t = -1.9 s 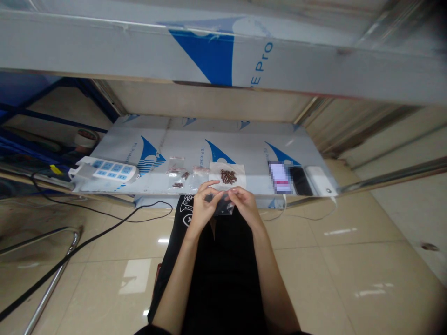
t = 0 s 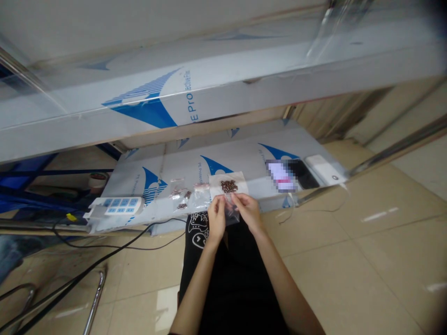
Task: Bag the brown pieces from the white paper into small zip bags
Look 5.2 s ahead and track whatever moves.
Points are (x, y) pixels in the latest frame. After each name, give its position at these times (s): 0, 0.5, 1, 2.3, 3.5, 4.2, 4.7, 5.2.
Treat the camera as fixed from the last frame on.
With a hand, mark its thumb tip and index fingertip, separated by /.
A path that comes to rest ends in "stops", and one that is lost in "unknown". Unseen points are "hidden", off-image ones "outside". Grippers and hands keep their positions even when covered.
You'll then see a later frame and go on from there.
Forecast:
small clear zip bag: (231, 210) (231, 219) (202, 197) stops
small clear zip bag: (181, 202) (181, 202) (181, 202) (180, 199) (224, 221) stops
left hand: (224, 198)/(230, 203) (223, 205)/(227, 213) (204, 191)/(204, 194) (184, 200)/(173, 197) (225, 210)/(224, 205) (222, 211)/(216, 205) (221, 205)/(223, 218) (223, 208)/(225, 220)
right hand: (232, 195)/(229, 198) (228, 202)/(228, 205) (231, 207)/(228, 205) (235, 201)/(234, 198) (229, 202)/(227, 197) (230, 213)/(229, 205) (224, 212)/(222, 209) (223, 213)/(222, 217)

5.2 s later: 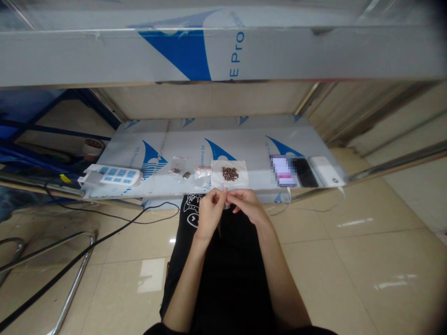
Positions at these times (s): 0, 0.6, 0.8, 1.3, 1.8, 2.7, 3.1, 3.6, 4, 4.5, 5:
small clear zip bag: (226, 200) (224, 199) (223, 198) (226, 198) (226, 198) (230, 179) (234, 177) (233, 177) (234, 177) (236, 176) (236, 172)
left hand: (227, 191)/(226, 202) (221, 188)/(223, 201) (222, 188)/(223, 199) (223, 191)/(224, 196) (225, 196)/(226, 200) (219, 178)/(221, 171) (229, 189)/(229, 175) (225, 190)/(224, 175) (225, 191)/(224, 176) (229, 189)/(228, 175) (233, 191)/(232, 176)
right hand: (226, 195)/(224, 200) (224, 195)/(223, 193) (224, 194)/(221, 193) (227, 192)/(225, 192) (227, 195)/(228, 184) (249, 180)/(245, 179) (245, 175)/(242, 174) (245, 179)/(241, 174) (245, 179)/(240, 176) (247, 173)/(245, 170) (244, 167)/(243, 163)

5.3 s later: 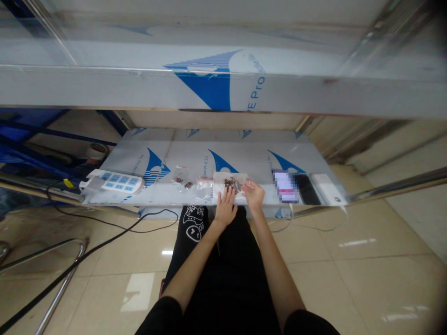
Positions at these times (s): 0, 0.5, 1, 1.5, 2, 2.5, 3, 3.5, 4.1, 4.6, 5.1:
small clear zip bag: (239, 185) (240, 186) (247, 184) (235, 213) (227, 213) (228, 212) (227, 212) (227, 214) (229, 217) (228, 218) (233, 226)
left hand: (236, 205)/(234, 191) (232, 204)/(232, 190) (237, 194)/(237, 190) (227, 206)/(227, 202) (219, 205)/(223, 207) (222, 205)/(223, 206) (223, 206)/(224, 206) (223, 208)/(224, 207) (222, 208)/(225, 205) (223, 209)/(224, 209) (228, 215)/(225, 217)
right hand: (242, 184)/(245, 179) (244, 183)/(246, 180) (247, 189)/(249, 186) (240, 199)/(235, 197) (236, 204)/(233, 207) (234, 206)/(231, 206) (230, 205)/(230, 206) (227, 207)/(226, 207) (235, 204)/(233, 210) (229, 208)/(229, 208) (230, 208)/(228, 210)

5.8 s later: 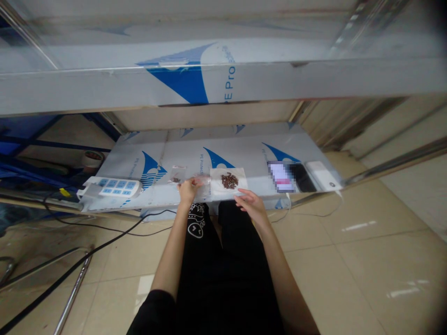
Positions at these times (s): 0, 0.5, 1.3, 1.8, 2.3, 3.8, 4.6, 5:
small clear zip bag: (177, 175) (177, 175) (177, 175) (177, 175) (177, 175) (174, 179) (227, 209) (228, 211)
left hand: (202, 183)/(199, 183) (199, 183)/(192, 175) (210, 183)/(200, 173) (214, 207)/(210, 203) (211, 206)/(208, 199) (176, 179)/(176, 178) (219, 205)/(214, 199) (229, 205)/(228, 214)
right hand: (235, 197)/(237, 191) (234, 197)/(236, 191) (233, 198)/(234, 192) (233, 198)/(234, 192) (233, 198)/(234, 192) (233, 197)/(234, 192) (233, 201)/(231, 203) (229, 206)/(226, 199)

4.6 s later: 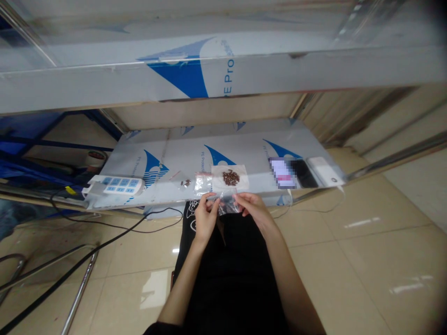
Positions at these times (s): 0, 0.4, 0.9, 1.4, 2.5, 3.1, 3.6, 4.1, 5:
small clear zip bag: (228, 204) (229, 206) (230, 209) (227, 210) (224, 207) (225, 202) (224, 206) (225, 209) (224, 189)
left hand: (220, 200)/(216, 196) (230, 200)/(229, 209) (226, 200)/(228, 210) (226, 202)/(226, 213) (221, 203)/(224, 208) (219, 204)/(221, 211) (220, 206)/(221, 211) (228, 223)/(229, 197) (229, 196)/(215, 177)
right hand: (234, 196)/(232, 198) (230, 202)/(227, 195) (228, 204)/(224, 203) (225, 206)/(224, 210) (224, 204)/(221, 205) (233, 198)/(229, 198) (227, 206)/(219, 201) unknown

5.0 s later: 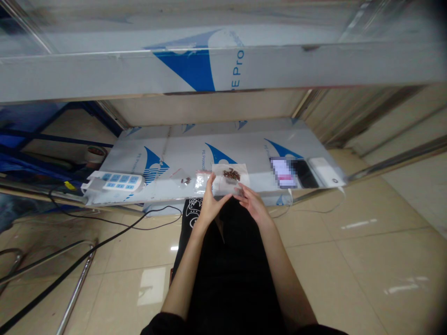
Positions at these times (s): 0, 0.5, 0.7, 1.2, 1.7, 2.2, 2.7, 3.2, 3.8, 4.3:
small clear zip bag: (226, 187) (234, 179) (234, 178) (235, 178) (238, 177) (226, 186) (228, 207) stops
left hand: (230, 194)/(216, 175) (233, 199)/(228, 180) (231, 199)/(229, 182) unknown
right hand: (243, 187)/(239, 183) (247, 175)/(246, 173) (246, 175)/(246, 172) (246, 172)/(246, 171) (250, 170)/(248, 168) (234, 189)/(233, 187) (230, 196)/(228, 197) (233, 193)/(231, 195) (230, 194)/(229, 197) (228, 196)/(227, 198)

